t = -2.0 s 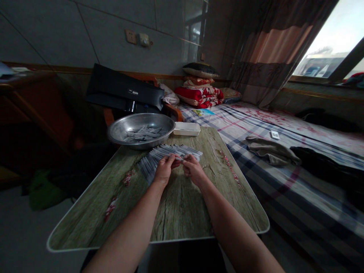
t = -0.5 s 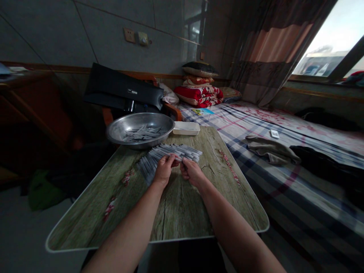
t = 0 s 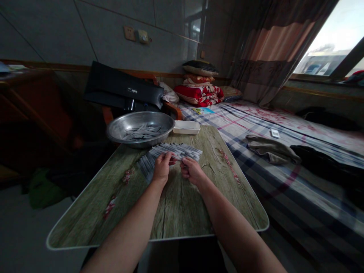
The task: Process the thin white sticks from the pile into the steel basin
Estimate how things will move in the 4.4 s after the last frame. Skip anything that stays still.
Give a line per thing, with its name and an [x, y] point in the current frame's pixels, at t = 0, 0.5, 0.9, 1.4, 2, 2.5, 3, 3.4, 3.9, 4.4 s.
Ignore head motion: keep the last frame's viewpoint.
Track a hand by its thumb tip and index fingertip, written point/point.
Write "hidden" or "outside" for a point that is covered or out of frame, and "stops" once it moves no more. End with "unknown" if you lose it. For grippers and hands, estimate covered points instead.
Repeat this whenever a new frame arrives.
thin white stick: [172, 158] [153, 152] [168, 155] [176, 169] [179, 168] [177, 157] [148, 126] hidden hidden hidden
thin white stick: hidden hidden hidden hidden hidden hidden hidden hidden [176, 167] [178, 154]
left hand: [172, 151]/[173, 156] [157, 150]/[157, 149] [174, 153]/[173, 154] [176, 158]/[178, 156] [179, 162]/[181, 158] [176, 151]/[176, 148] [160, 128]/[158, 127] [173, 173]/[172, 174] [176, 173]/[177, 169] unknown
right hand: [181, 158]/[184, 162] [180, 162]/[184, 165] [181, 158]/[184, 161] [199, 151]/[197, 153] [193, 153]/[184, 154] [196, 151]/[192, 153] [194, 152]/[190, 154] [191, 153]/[189, 155] [194, 151]/[192, 153] [178, 161]/[178, 166]

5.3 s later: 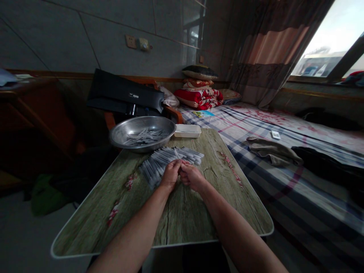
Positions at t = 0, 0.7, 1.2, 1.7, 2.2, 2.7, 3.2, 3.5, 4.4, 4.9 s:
left hand: [184, 159]/[184, 164] [179, 158]/[179, 161] [180, 159]/[179, 162] [177, 156]/[176, 160] [179, 163]/[181, 161] [182, 165]/[183, 160] [183, 161]/[183, 162] [181, 160]/[180, 161] stops
right hand: [179, 163]/[183, 168] [176, 165]/[178, 169] [177, 166]/[181, 170] [178, 165]/[179, 173] [186, 161]/[187, 165] [189, 155]/[190, 166] [184, 160]/[187, 166] [185, 159]/[187, 166] [184, 161]/[186, 166] [182, 163]/[186, 167]

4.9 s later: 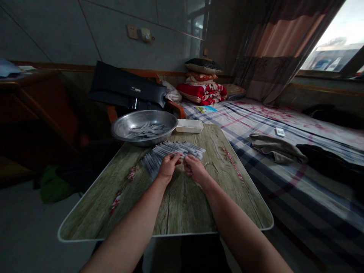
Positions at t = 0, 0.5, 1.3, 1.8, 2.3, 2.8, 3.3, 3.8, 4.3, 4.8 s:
thin white stick: [180, 156] [168, 150] [177, 162] [182, 168] [184, 167] [179, 162] hidden hidden hidden hidden
left hand: [181, 153]/[181, 155] [175, 150]/[174, 151] [179, 154]/[177, 159] [184, 161]/[186, 157] [185, 160]/[186, 158] [181, 153]/[179, 151] [148, 104]/[153, 109] [160, 155]/[167, 155] [161, 156]/[167, 158] [173, 156]/[175, 153]
right hand: [183, 157]/[187, 161] [182, 161]/[182, 164] [181, 160]/[184, 162] [202, 148]/[196, 151] [194, 150]/[185, 154] [197, 150]/[194, 151] [194, 151]/[192, 152] [193, 152]/[190, 154] [191, 152]/[189, 154] [193, 150]/[187, 155]

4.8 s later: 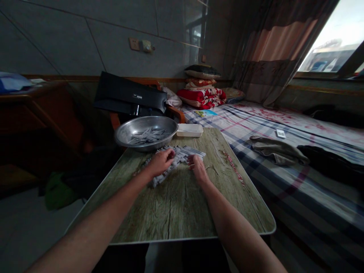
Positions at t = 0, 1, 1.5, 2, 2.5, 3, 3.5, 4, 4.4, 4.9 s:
thin white stick: [172, 158] [177, 164] [176, 156] [179, 163] [179, 163] [178, 163] [178, 159] [180, 164] [178, 160] [178, 159]
left hand: [174, 160]/[175, 158] [181, 157]/[182, 157] stops
right hand: [194, 154]/[187, 159] [188, 157]/[187, 160] [185, 161]/[187, 163] [180, 165]/[183, 170] [180, 166]/[181, 171] [178, 165]/[180, 170] [177, 165]/[178, 168] [180, 165]/[183, 169] stops

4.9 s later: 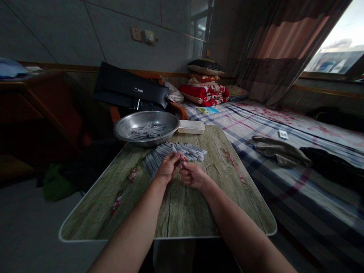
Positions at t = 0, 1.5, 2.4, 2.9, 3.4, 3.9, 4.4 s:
right hand: [180, 162]/[182, 168] [178, 161]/[180, 167] [189, 152]/[192, 164] [184, 158]/[187, 162] [184, 160]/[188, 161] [185, 158]/[187, 162] [187, 155]/[187, 164]

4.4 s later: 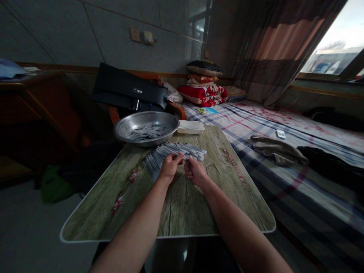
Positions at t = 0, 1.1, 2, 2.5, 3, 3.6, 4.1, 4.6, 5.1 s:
thin white stick: [183, 158] [179, 158] [161, 149] [179, 164] [184, 167] [186, 166] [179, 159] hidden hidden
left hand: [185, 154]/[182, 155] [183, 153]/[179, 155] [170, 151]/[168, 150] [177, 152]/[176, 158] [186, 160]/[187, 157] [186, 160]/[186, 157] [175, 150]/[176, 148] [142, 109]/[144, 114] [169, 168]/[170, 166]
right hand: [187, 155]/[187, 164] [184, 161]/[189, 161] [192, 156]/[195, 159] [190, 158]/[190, 161] [205, 148]/[200, 153] [202, 148]/[190, 153] [199, 151]/[194, 155] [195, 152]/[191, 156] [194, 153]/[191, 158]

